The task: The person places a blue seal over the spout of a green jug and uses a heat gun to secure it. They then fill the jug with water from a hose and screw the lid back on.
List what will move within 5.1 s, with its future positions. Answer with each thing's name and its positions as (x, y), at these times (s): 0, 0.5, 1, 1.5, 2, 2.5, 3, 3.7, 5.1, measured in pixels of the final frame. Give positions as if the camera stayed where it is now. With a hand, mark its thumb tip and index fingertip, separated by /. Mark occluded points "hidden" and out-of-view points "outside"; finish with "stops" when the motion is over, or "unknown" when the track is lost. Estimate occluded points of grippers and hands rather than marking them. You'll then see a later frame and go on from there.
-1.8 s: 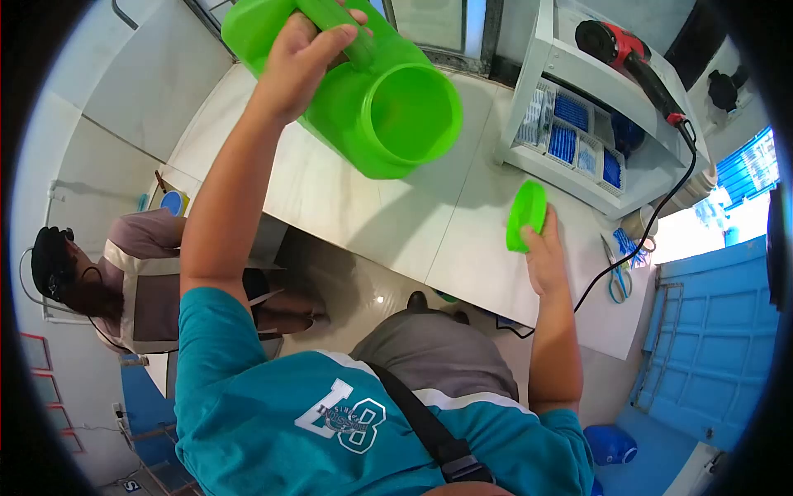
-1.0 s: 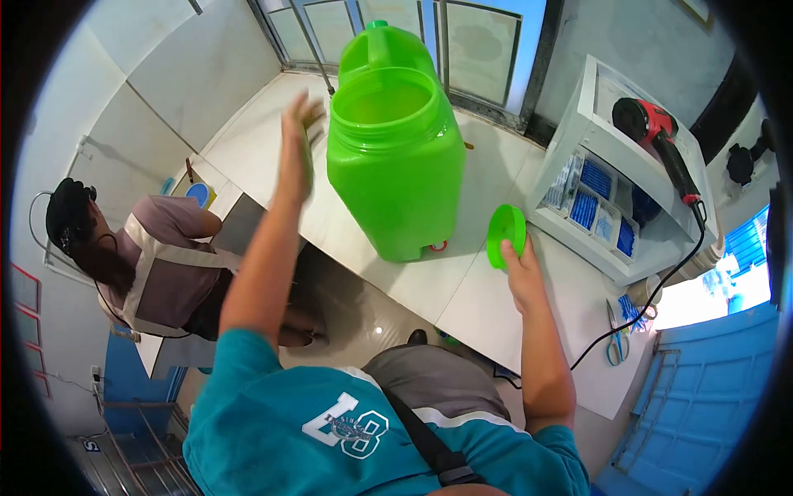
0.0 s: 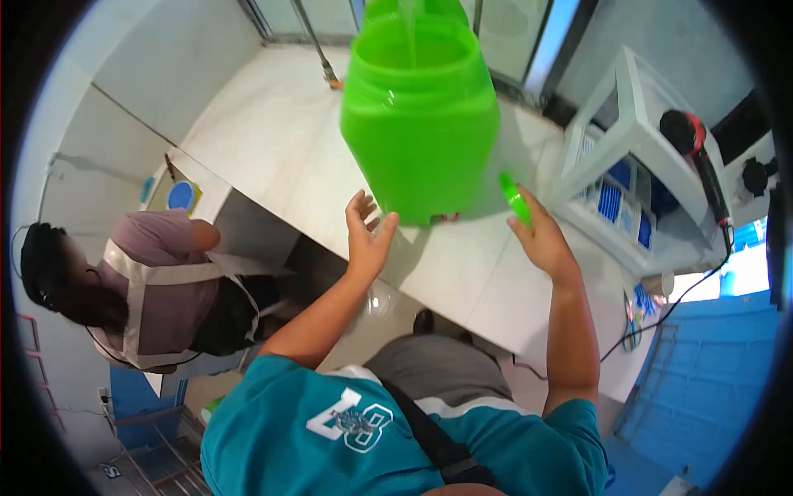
large round green lid: (514, 198) (518, 271) stops
blue striped shrink seal: hidden hidden hidden (601, 202) (512, 250) (522, 246) (504, 268) (438, 227) (447, 211)
red and black heat gun: (689, 139) (689, 139) (689, 139) (689, 139) (689, 139) (689, 139) (689, 139) (689, 139) (602, 256)
left hand: (392, 214)/(361, 193) (449, 203)/(464, 221) (476, 263)/(470, 253) (401, 272)/(395, 254) (506, 262)/(511, 245) (512, 244)/(512, 233) (486, 252)/(474, 242) (431, 224)/(425, 224) (462, 214)/(431, 201)
right hand: (511, 219)/(520, 188) (519, 296)/(530, 261) (609, 198)/(615, 189) (604, 197)/(609, 196) (517, 265)/(519, 239) (525, 244)/(525, 247) (512, 274)/(508, 275) (655, 176)/(672, 156) (592, 296)/(590, 270)

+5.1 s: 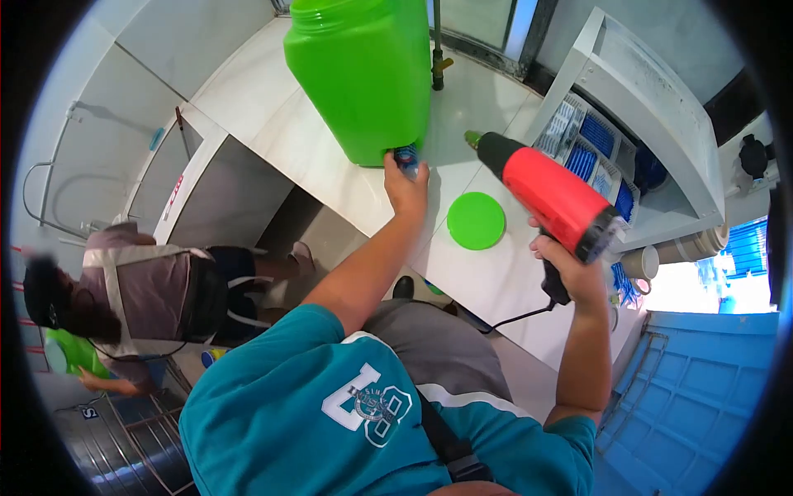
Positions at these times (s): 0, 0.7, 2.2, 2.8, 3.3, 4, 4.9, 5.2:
small green screw cap: hidden hidden hidden outside outside outside (325, 135) (345, 196)
small blue shrink seal: hidden hidden hidden hidden hidden (622, 187) (589, 205) (578, 210)
red and black heat gun: (551, 198) (488, 190) (515, 187) (670, 68) (641, 72) stops
left hand: (422, 164)/(393, 150) (415, 163)/(394, 148) (398, 166)/(402, 155) (289, 9)/(284, 4) outside outside (327, 114)/(335, 124) (359, 194)/(349, 187)
right hand: (543, 245)/(542, 216) (485, 226)/(480, 208) (516, 229)/(505, 210) (663, 88)/(676, 88) (629, 103)/(646, 74) (622, 201)/(622, 199) (649, 202)/(652, 205) (587, 210)/(585, 208)

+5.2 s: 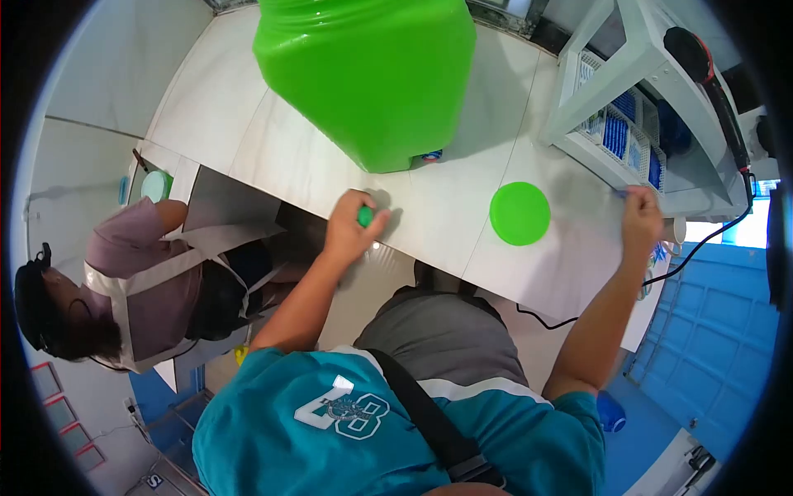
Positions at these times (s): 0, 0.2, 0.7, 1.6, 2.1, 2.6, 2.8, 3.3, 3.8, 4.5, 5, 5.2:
small green screw cap: (365, 216) (407, 232) (404, 222) (405, 219) (408, 218) (403, 216) (391, 207) (391, 211) (406, 215) (435, 206) stops
small blue shrink seal: (622, 193) (572, 216) (534, 283) (522, 283) hidden hidden hidden hidden hidden hidden (569, 225) (572, 226)
left hand: (382, 211)/(368, 205) (425, 235)/(412, 224) (420, 217)/(407, 212) (416, 223)/(402, 205) (416, 223)/(405, 207) (411, 226)/(404, 204) (401, 217)/(389, 195) (400, 222)/(391, 200) (415, 227)/(407, 200) (449, 215)/(438, 196) (447, 212)/(442, 192) (451, 211)/(444, 187)
right hand: (632, 194)/(629, 191) (577, 220)/(576, 214) (527, 284)/(529, 280) (521, 286)/(524, 280) (527, 210)/(530, 196) (475, 63)/(464, 48) (464, 53)/(459, 37) (451, 60)/(454, 43) (553, 152)/(549, 135) (571, 221)/(570, 216) stops

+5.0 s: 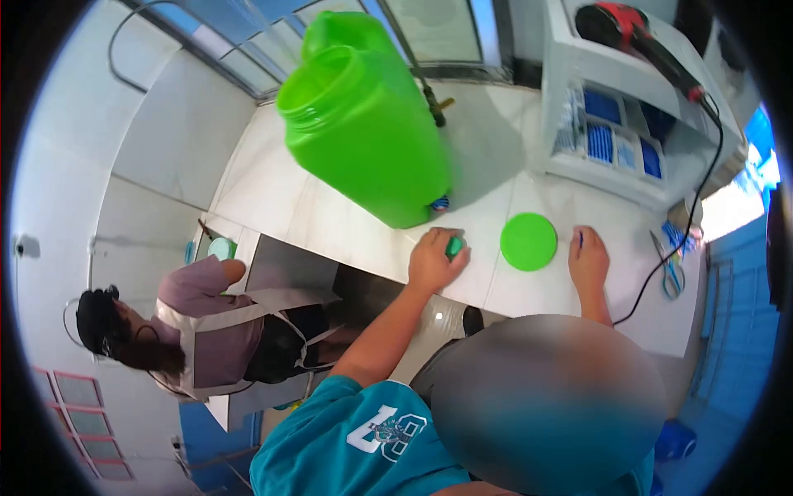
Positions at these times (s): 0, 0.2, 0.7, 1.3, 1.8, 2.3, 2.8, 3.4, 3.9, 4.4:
green plastic jug: (362, 124) (362, 124) (362, 124) (362, 124) (362, 124) (362, 124) (362, 124) (374, 131) (357, 149) (365, 200)
small green screw cap: (455, 247) (455, 244) (459, 243) (464, 241) (465, 240) (465, 240) (465, 240) (465, 240) (464, 245) (456, 199)
small blue shrink seal: (580, 239) (582, 240) (583, 238) hidden hidden hidden hidden (493, 186) (465, 251) (484, 212)
orange valve lever: (445, 104) (445, 104) (445, 104) (445, 104) (463, 101) hidden hidden (463, 114) stops
left hand: (465, 250)/(457, 234) (468, 249)/(459, 230) (472, 249)/(463, 228) (474, 249)/(463, 227) (442, 258)/(424, 224) (403, 246)/(399, 234) (292, 116)/(283, 105) (337, 58)/(335, 26) (276, 105)/(261, 99) (339, 123)/(338, 154)
right hand: (578, 234)/(578, 231) (579, 235)/(579, 231) (580, 234)/(582, 230) (535, 190)/(534, 184) (457, 103)/(460, 90) (432, 90)/(431, 85) (457, 107)/(451, 99) (487, 190)/(497, 189) (466, 255)/(468, 240) (451, 216)/(470, 211)

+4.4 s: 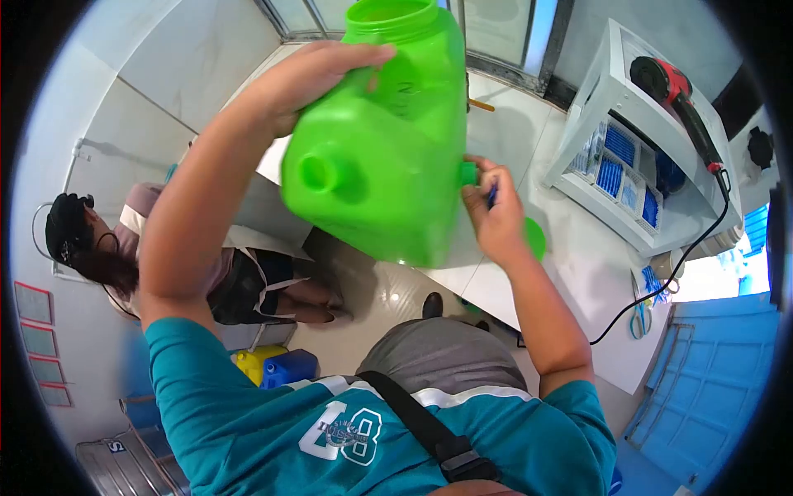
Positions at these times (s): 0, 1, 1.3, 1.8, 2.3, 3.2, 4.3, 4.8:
green plastic jug: (384, 143) (437, 127) (432, 119) (413, 124) (418, 128) stops
small green screw cap: (468, 174) (462, 49) (445, 72) (403, 93) (354, 105) stops
small blue shrink seal: (492, 195) (517, 72) (491, 98) (434, 136) (500, 120) (529, 217) (353, 87) (365, 91)
red and black heat gun: (667, 86) (667, 86) (667, 86) (667, 86) (667, 86) (667, 86) (660, 83) (682, 79)
left hand: (394, 54)/(378, 85) (415, 148)/(410, 33) (410, 128)/(406, 33) (382, 136)/(386, 32) (388, 109)/(422, 32) (551, 230)/(548, 207) (336, 94)/(334, 83) (368, 119)/(351, 77)
right hand: (458, 189)/(478, 189) (468, 84)/(482, 62) (449, 90)/(455, 75) (421, 116)/(399, 94) (456, 104)/(458, 80) (566, 230)/(561, 183) (657, 82)/(673, 73) (682, 103)/(687, 108)

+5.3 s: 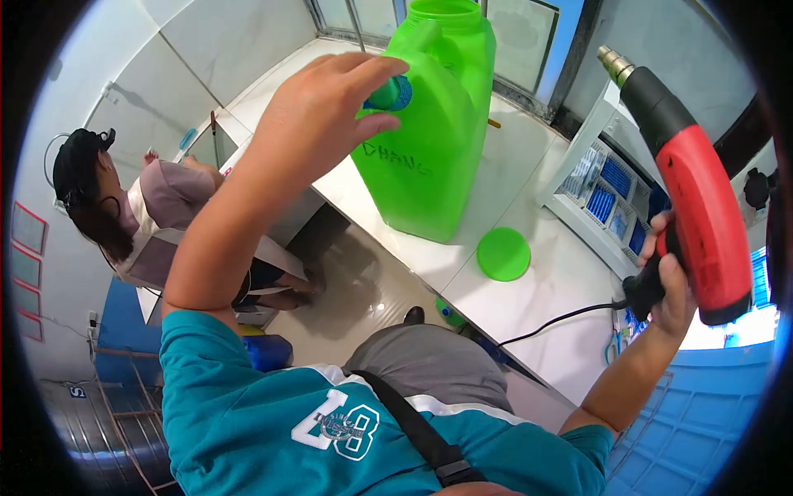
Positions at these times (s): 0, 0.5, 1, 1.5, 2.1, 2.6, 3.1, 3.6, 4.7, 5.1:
green plastic jug: (428, 130) (428, 130) (428, 130) (428, 130) (428, 130) (428, 130) (428, 130) (432, 128) (422, 115) (435, 98)
red and black heat gun: (694, 198) (594, 274) (580, 237) (586, 244) (589, 248) (690, 203) (692, 147) (684, 152) stops
left hand: (373, 114)/(397, 67) (372, 125)/(407, 80) (389, 127)/(412, 56) (393, 125)/(399, 36) (377, 143)/(384, 50) (396, 142)/(370, 53) (402, 131)/(400, 88) (448, 71)/(433, 67) (419, 190)/(388, 146) (428, 157)/(389, 112)
right hand: (667, 260)/(673, 201) (577, 323)/(587, 303) (583, 318)/(562, 257) (583, 328)/(566, 269) (582, 349)/(566, 278) (687, 275)/(674, 207) (697, 178)/(705, 170) (631, 172)/(640, 131) (491, 152)/(495, 155) (500, 110)/(498, 114)

